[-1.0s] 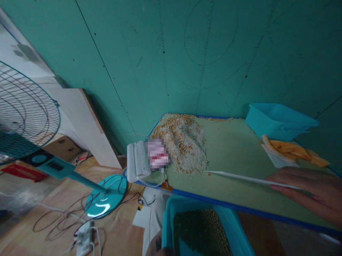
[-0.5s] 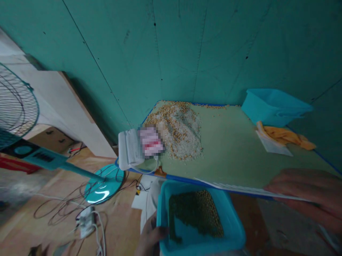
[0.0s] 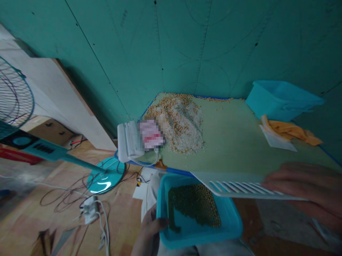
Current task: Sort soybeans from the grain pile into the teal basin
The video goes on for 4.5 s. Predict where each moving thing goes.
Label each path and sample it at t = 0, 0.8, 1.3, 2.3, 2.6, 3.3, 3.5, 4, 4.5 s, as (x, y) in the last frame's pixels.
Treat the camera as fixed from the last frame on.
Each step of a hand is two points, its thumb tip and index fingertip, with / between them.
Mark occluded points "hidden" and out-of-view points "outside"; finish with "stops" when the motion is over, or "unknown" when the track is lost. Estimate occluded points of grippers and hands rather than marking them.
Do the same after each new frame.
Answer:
white slotted plastic scraper: hidden (217, 150) (217, 153) (202, 141) (202, 144) (200, 148) (200, 148) (203, 156) (205, 160)
left hand: (169, 222)/(172, 199) (165, 224)/(167, 201) (166, 225)/(168, 206) (165, 222)/(168, 202) (165, 224)/(168, 202) (163, 226)/(166, 205) (163, 227)/(166, 205) (163, 226)/(166, 204) (163, 224)/(166, 204)

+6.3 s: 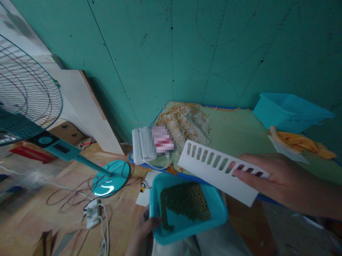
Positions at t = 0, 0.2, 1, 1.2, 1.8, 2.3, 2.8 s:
white slotted plastic scraper: hidden (230, 176) (229, 195) (228, 195) (218, 190) (221, 189) (233, 174)
teal basin with green beans and soybeans: (186, 206) (187, 205) (178, 202) (178, 202) (176, 200) (178, 200) (184, 204)
left hand: (163, 217)/(165, 202) (164, 217)/(166, 200) (152, 210)/(158, 193) (152, 209)/(157, 192) (150, 205)/(155, 189) (152, 206)/(157, 191) (157, 211)/(161, 195)

